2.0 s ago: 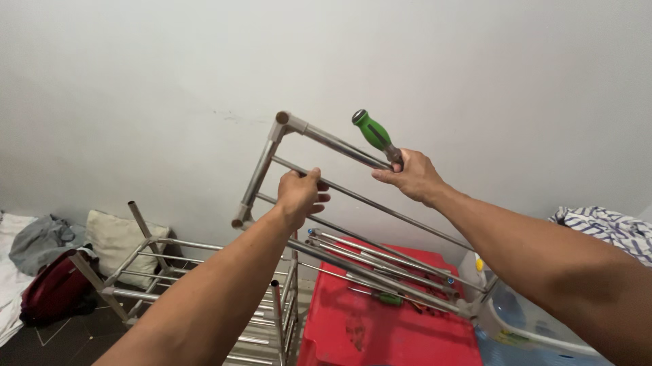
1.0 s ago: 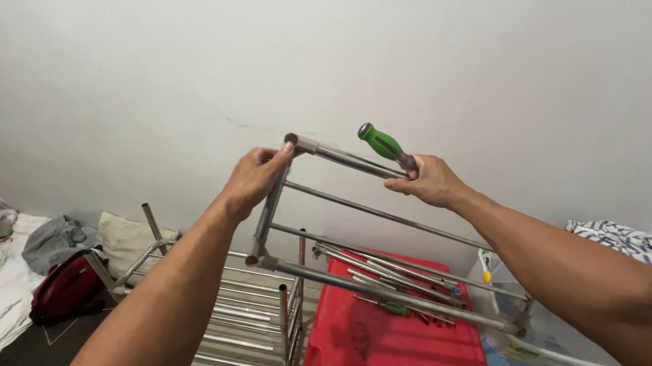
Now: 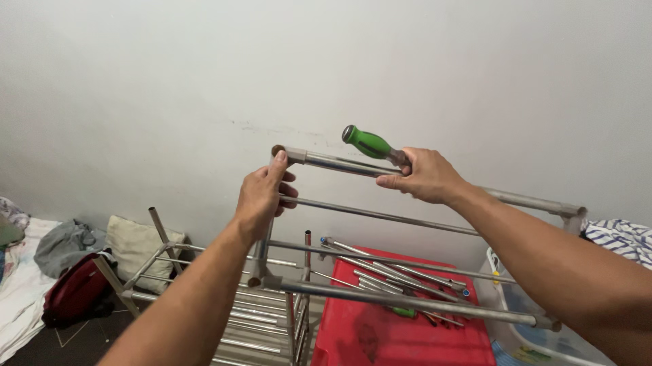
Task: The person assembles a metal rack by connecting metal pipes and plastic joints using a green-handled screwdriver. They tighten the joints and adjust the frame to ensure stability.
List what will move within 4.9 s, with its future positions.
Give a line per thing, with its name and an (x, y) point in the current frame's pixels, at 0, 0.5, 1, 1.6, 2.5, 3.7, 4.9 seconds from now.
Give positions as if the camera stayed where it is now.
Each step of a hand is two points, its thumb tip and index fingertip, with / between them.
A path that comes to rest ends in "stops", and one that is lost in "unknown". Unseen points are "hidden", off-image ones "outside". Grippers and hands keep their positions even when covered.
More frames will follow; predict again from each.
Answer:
rectangular metal rack shelf frame: (402, 236) (355, 225) (348, 214) (318, 220) (244, 231) (263, 240) (261, 234)
large green-handled screwdriver: (390, 155) (489, 156) (528, 180) (475, 182) (423, 184) (425, 177) (433, 184)
left hand: (281, 152)/(292, 181) (215, 157)/(230, 184) (191, 149)/(210, 176) (208, 199)/(149, 187) (358, 193)/(345, 197) (357, 204)/(345, 204) (355, 200)/(341, 208)
right hand: (378, 182)/(407, 176) (468, 156)/(481, 166) (510, 177)/(486, 193) (460, 175)/(451, 195) (415, 175)/(397, 197) (414, 169)/(410, 192) (425, 176)/(406, 193)

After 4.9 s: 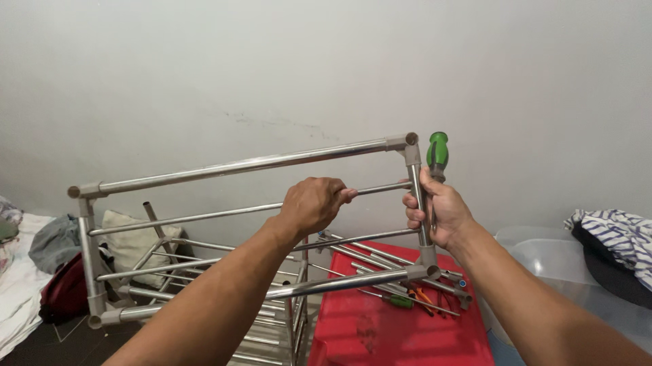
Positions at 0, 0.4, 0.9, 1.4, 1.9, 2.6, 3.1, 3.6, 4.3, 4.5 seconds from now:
rectangular metal rack shelf frame: (260, 228) (266, 222) (283, 244) (293, 253) (299, 262) (304, 268) (311, 270) (308, 274) (303, 264) (309, 268)
large green-handled screwdriver: (436, 175) (437, 177) (439, 182) (435, 159) (435, 161) (436, 163) (441, 158) (437, 163) (447, 163) (449, 162)
left hand: (355, 192)/(342, 201) (362, 162)/(350, 153) (385, 159)/(371, 164) (384, 155)/(372, 164) (384, 161)/(373, 175) (389, 156)/(377, 165) (410, 154)/(389, 170) (410, 159)/(385, 173) (391, 160)/(383, 168) (392, 162)/(384, 172)

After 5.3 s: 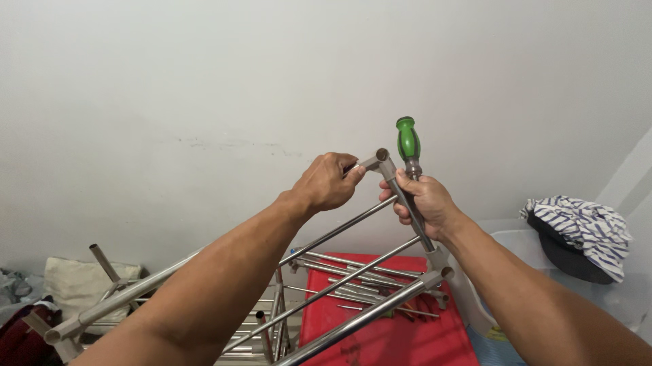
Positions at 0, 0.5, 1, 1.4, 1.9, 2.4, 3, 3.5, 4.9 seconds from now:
rectangular metal rack shelf frame: (280, 280) (290, 284) (292, 273) (278, 262) (288, 265) (288, 266) (288, 267) (287, 272) (282, 270)
large green-handled screwdriver: (412, 166) (415, 165) (430, 169) (439, 181) (406, 199) (395, 199) (405, 194) (392, 206) (444, 203)
left hand: (361, 167)/(356, 179) (364, 171)/(355, 182) (356, 179)/(347, 189) (352, 171)/(342, 174) (365, 181)/(355, 187) (370, 181)/(357, 187) (366, 187)/(357, 191) (365, 189)/(355, 194) (343, 173)/(333, 179)
right hand: (399, 170)/(384, 186) (403, 168)/(389, 184) (419, 173)/(402, 185) (427, 191)/(422, 195) (409, 209)/(411, 215) (404, 206)/(405, 210) (412, 199)/(416, 206) (406, 209)/(407, 214) (432, 217)/(436, 221)

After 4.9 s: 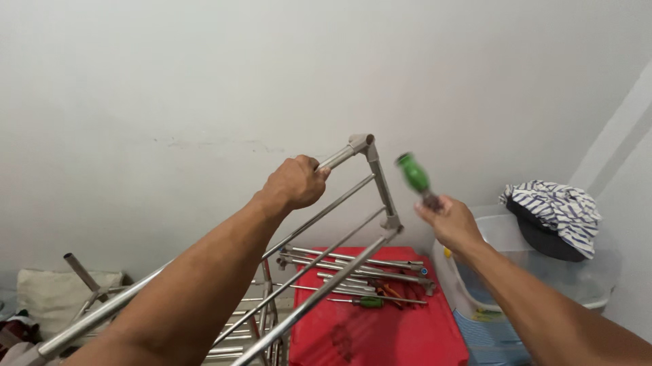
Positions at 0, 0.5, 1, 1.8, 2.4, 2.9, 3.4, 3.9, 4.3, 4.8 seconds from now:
rectangular metal rack shelf frame: (270, 269) (278, 248) (252, 197) (238, 183) (252, 202) (241, 204) (258, 203) (266, 198) (274, 182) (279, 170)
large green-handled screwdriver: (426, 194) (435, 181) (442, 163) (423, 208) (398, 196) (405, 221) (449, 164) (447, 164) (455, 168) (461, 169)
left hand: (326, 169)/(317, 176) (346, 160)/(338, 157) (353, 242)/(343, 227) (333, 207)/(318, 223) (344, 220)/(326, 233) (330, 221)/(312, 237) (344, 232)/(326, 243) (352, 234)/(331, 240) (350, 230)/(320, 218) (320, 196)/(305, 205)
right hand: (415, 208)/(420, 212) (408, 188)/(420, 198) (416, 166)/(424, 181) (415, 220)/(417, 226) (403, 207)/(404, 218) (416, 234)/(417, 243) (422, 180)/(441, 183) (420, 169)/(428, 177) (425, 172)/(436, 182) (432, 171)/(436, 180)

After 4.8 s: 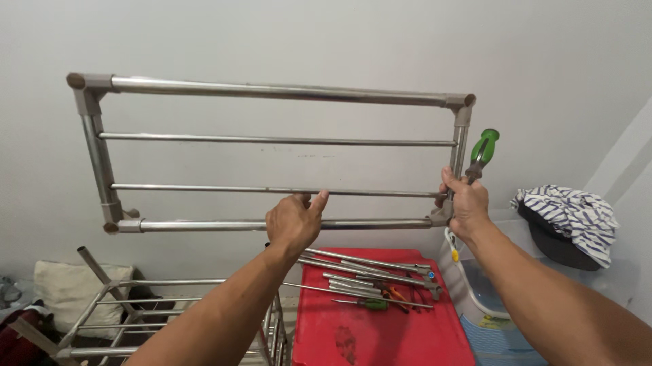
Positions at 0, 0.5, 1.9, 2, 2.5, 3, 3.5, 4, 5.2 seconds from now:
rectangular metal rack shelf frame: (285, 166) (286, 144) (290, 136) (290, 136) (308, 142) (322, 174) (302, 195) (367, 172) (395, 164)
large green-handled screwdriver: (476, 168) (471, 170) (459, 181) (461, 181) (472, 180) (481, 195) (474, 201) (397, 202) (416, 171)
left hand: (326, 193)/(311, 203) (315, 170)/(297, 187) (272, 151)/(278, 163) (268, 151)/(275, 165) (147, 138)/(101, 152) (168, 157)/(161, 179) (184, 209)/(178, 226) (251, 206)/(255, 223) (276, 201)/(278, 226)
right hand: (444, 170)/(449, 179) (441, 167)/(447, 180) (440, 176)/(440, 180) (440, 175)/(441, 178) (453, 177)/(453, 181) (462, 196)/(464, 200) (461, 200)/(461, 214) (369, 200)/(366, 214) (381, 177)/(380, 178)

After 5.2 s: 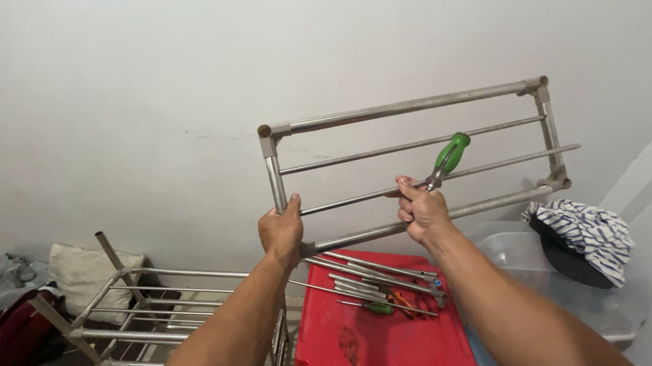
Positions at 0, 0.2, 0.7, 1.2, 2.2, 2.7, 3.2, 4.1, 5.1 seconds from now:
rectangular metal rack shelf frame: (418, 168) (419, 171) (415, 172) (421, 179) (422, 189) (417, 191) (417, 198) (402, 191) (408, 193)
large green-handled screwdriver: (438, 176) (438, 175) (435, 182) (434, 181) (435, 189) (431, 189) (435, 199) (426, 197) (435, 193)
right hand: (402, 180)/(401, 181) (402, 180)/(399, 180) (397, 183)/(398, 185) (399, 183)/(401, 184) (398, 190)/(399, 198) (401, 193)/(397, 196) (403, 195)/(403, 200) (400, 198)/(397, 201) (402, 192)/(403, 198)

